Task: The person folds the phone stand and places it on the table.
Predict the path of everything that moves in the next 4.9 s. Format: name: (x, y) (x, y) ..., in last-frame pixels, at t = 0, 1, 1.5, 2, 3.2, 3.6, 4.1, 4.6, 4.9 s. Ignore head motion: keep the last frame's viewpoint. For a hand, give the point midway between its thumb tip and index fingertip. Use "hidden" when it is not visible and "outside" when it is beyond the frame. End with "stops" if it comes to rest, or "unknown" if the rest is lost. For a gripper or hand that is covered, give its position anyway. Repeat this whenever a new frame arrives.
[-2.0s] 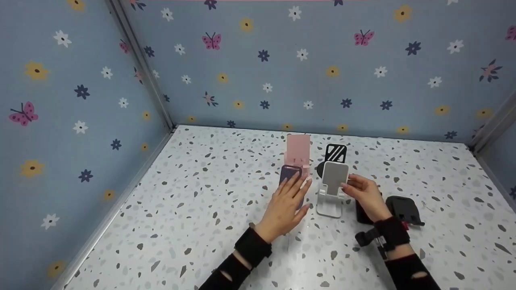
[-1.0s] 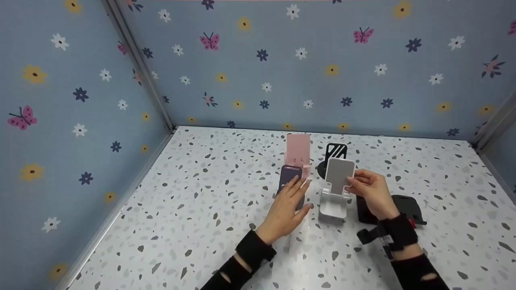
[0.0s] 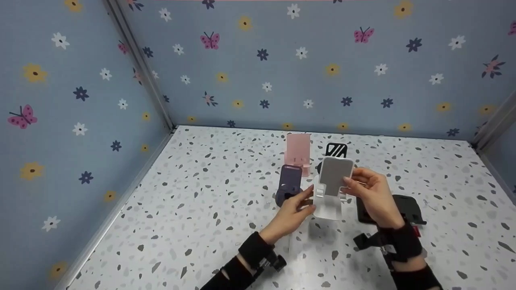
white phone stand: (332, 188) (327, 192) (330, 197) (330, 199) (327, 200) (325, 201) (320, 191) (316, 185) (317, 186)
left hand: (308, 192) (313, 201) (315, 204) (314, 204) (312, 197) (311, 192) (305, 188) stops
right hand: (336, 174) (332, 172) (326, 179) (325, 182) (323, 184) (319, 190) (328, 179) (326, 186) (323, 191)

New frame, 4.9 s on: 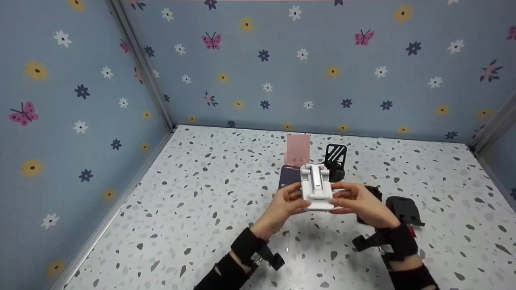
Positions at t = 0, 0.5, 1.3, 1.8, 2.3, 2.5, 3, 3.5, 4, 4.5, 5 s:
white phone stand: (317, 187) (317, 189) (331, 184) (343, 183) (342, 196) (341, 199) (337, 201) (335, 202) (334, 201) (335, 201) (336, 193)
left hand: (302, 189) (303, 191) (304, 186) (289, 174) (282, 171) (281, 171) (281, 171) (281, 171) (280, 171) (277, 172) (274, 174)
right hand: (322, 191) (322, 195) (334, 191) (345, 192) (345, 202) (345, 204) (344, 201) (343, 198) (338, 214) (343, 211) (337, 197)

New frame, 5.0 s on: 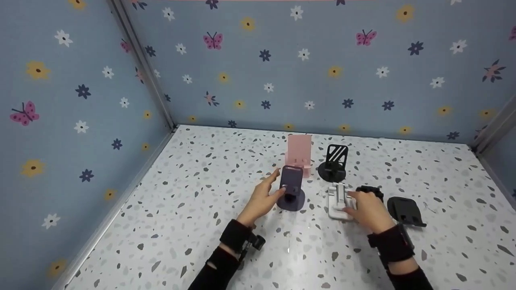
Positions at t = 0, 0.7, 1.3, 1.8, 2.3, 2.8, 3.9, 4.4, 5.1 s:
purple phone stand: (291, 188) (288, 192) (292, 196) (301, 194) (307, 196) stops
left hand: (275, 174) (276, 181) (281, 182) (289, 181) (294, 185) (293, 186) (291, 189) (290, 190) (291, 194)
right hand: (338, 198) (328, 197) (319, 200) (311, 193) (309, 197) (312, 196) (316, 197) (318, 192) (319, 189)

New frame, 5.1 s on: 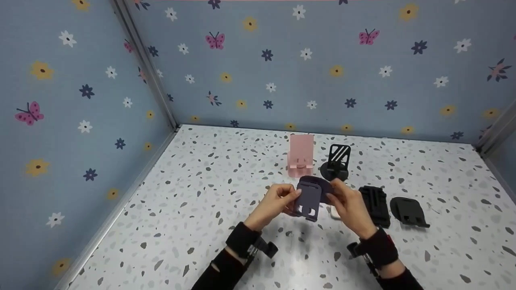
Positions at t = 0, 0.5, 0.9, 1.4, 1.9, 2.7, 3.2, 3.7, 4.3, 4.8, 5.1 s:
left hand: (293, 194) (294, 195) (294, 195) (295, 183) (300, 183) (299, 185) (299, 187) stops
right hand: (321, 189) (321, 189) (320, 189) (318, 189) (318, 188) (311, 189) (311, 191) (311, 193) (309, 196) stops

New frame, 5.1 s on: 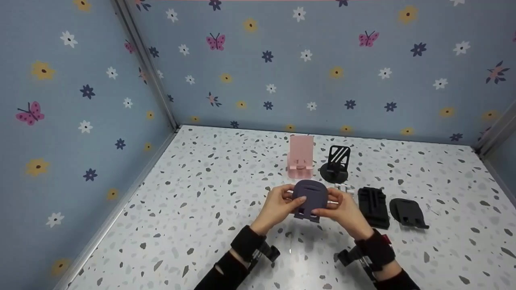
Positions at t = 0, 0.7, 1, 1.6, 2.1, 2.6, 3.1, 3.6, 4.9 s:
left hand: (299, 191) (297, 192) (301, 192) (304, 190) (299, 192) (296, 188) (302, 176) (299, 182) unknown
right hand: (307, 198) (322, 185) (336, 179) (339, 176) (336, 178) (335, 179) (337, 177) (337, 178) (348, 156)

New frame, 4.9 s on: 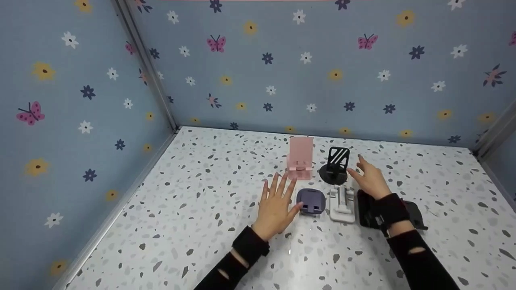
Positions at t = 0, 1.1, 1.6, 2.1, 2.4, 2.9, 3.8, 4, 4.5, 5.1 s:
black slotted phone stand: (335, 166) (337, 167) (344, 156) (339, 175) (330, 188) (323, 195) (318, 195) stops
right hand: (347, 158) (340, 164) (346, 155) (343, 173) (337, 186) (332, 193) (328, 198) (328, 199) (326, 201) (326, 203)

